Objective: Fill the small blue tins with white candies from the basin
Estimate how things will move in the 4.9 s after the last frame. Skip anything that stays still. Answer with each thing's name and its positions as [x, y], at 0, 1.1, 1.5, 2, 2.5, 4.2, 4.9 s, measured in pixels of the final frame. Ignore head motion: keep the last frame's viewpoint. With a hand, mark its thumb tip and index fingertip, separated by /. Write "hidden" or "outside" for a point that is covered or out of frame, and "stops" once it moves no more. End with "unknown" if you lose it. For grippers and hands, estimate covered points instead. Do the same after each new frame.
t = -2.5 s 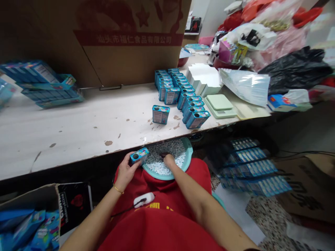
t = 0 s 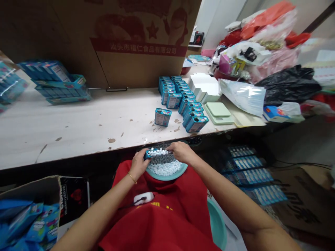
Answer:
metal scoop: [161, 152] [162, 152] [163, 152] [158, 152] [181, 151] hidden [159, 162]
small blue tin: [150, 154] [139, 155] [146, 154] [148, 157] [154, 130] [173, 109] [173, 109]
left hand: [149, 159]/[150, 150] [140, 159]/[137, 152] [146, 159]/[145, 151] [146, 162]/[148, 153] [153, 133]/[152, 124] [48, 238]/[50, 216] [57, 193]/[60, 181]

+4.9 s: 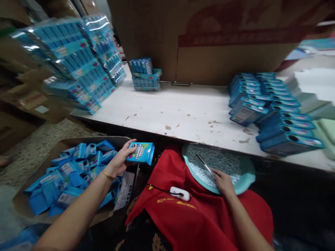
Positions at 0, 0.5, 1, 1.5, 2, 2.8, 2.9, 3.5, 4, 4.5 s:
metal scoop: [205, 165] [215, 165] [207, 161] [223, 158] [226, 161] [209, 163] [208, 161] [223, 159] [223, 155] [212, 164]
small blue tin: [140, 153] [167, 168] [176, 161] [198, 153] [213, 158] [195, 149] [194, 148] [208, 154] [208, 156] [196, 148]
left hand: [136, 147]/[136, 140] [168, 170]/[169, 161] [174, 165]/[174, 157] [201, 152]/[198, 146] [213, 163]/[213, 154] [195, 152]/[192, 144] [195, 151]/[191, 144] [208, 158]/[208, 151] [206, 160]/[207, 152] [196, 152]/[193, 145]
right hand: [213, 173]/[209, 169] [228, 173]/[221, 168] [212, 167]/[207, 163] [236, 169]/[229, 163] [248, 168]/[236, 166] [214, 167]/[209, 165] [210, 166]/[205, 162] [245, 167]/[230, 162] [237, 161]/[230, 160] [223, 167]/[218, 168]

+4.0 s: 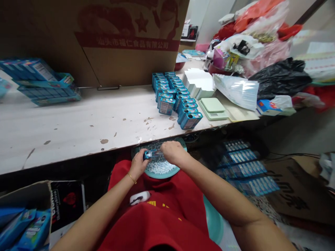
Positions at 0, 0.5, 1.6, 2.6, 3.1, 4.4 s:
metal scoop: [157, 150] [159, 157] [153, 154] [153, 158] [159, 152] [175, 147]
small blue tin: [150, 154] [137, 154] [149, 155] [136, 154] [146, 154] [163, 118]
left hand: [149, 159]/[149, 151] [137, 158]/[134, 151] [149, 160]/[148, 152] [136, 157]/[132, 151] [146, 158]/[144, 150] [164, 117]/[161, 110]
right hand: [165, 150]/[163, 151] [166, 156]/[164, 157] [163, 151]/[162, 151] [160, 158]/[156, 156] [172, 152]/[164, 151] [186, 152]/[179, 150]

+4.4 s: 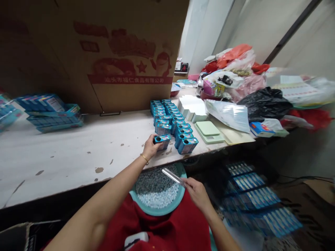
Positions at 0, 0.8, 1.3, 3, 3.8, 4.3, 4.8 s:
metal scoop: [173, 176] [165, 179] [154, 193] hidden [157, 184] [160, 179] [154, 182]
small blue tin: [162, 142] [168, 134] stops
small blue tin: hidden hidden hidden [104, 220] [120, 201] [134, 185] [144, 185]
left hand: [162, 143]/[159, 136] [121, 152]/[111, 142] outside [105, 218]/[105, 194] [119, 203]/[118, 193] [135, 190]/[133, 181] [143, 190]/[144, 180]
right hand: [185, 182]/[178, 179] [174, 183]/[168, 181] [161, 200]/[161, 195] [160, 181]/[159, 178] [160, 188]/[157, 186] [171, 183]/[165, 180] [166, 179]/[159, 178]

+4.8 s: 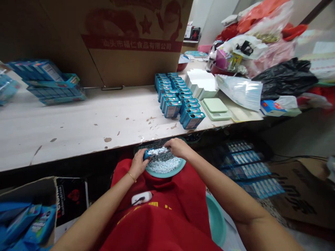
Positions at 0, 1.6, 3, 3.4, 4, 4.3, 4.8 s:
metal scoop: [159, 151] [161, 154] [167, 156] [159, 155] [155, 151] [152, 150] [161, 156]
small blue tin: [149, 154] [137, 153] [142, 153] [139, 152] [146, 154] [146, 152] [142, 153]
left hand: [149, 158]/[149, 150] [139, 158]/[136, 151] [140, 158]/[139, 150] [140, 157]/[137, 149] [144, 158]/[145, 150] [144, 158]/[144, 150] [141, 158]/[139, 151]
right hand: [170, 148]/[163, 148] [168, 157]/[162, 156] [175, 155]/[172, 156] [163, 157]/[159, 155] [169, 150]/[162, 151] [161, 147]/[158, 148] [169, 157]/[166, 158]

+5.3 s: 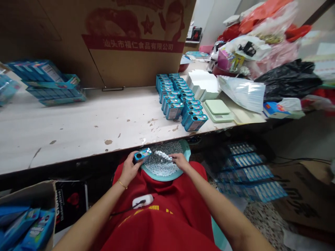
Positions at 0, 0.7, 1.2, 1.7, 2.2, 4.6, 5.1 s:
metal scoop: [164, 155] [154, 154] [170, 156] [164, 162] [157, 158] [163, 168] [161, 166]
small blue tin: [142, 155] [148, 155] [145, 159] [143, 157] [148, 157] [177, 116] [177, 116]
left hand: [143, 160]/[140, 153] [146, 163]/[146, 153] [142, 164]/[142, 156] [141, 162]/[140, 155] [143, 164]/[146, 155] outside [10, 238]/[29, 222]
right hand: [173, 160]/[167, 157] [166, 153]/[161, 154] [182, 157]/[176, 158] [173, 163]/[168, 162] [168, 157]/[164, 159] [166, 171]/[166, 168] [165, 171]/[164, 168]

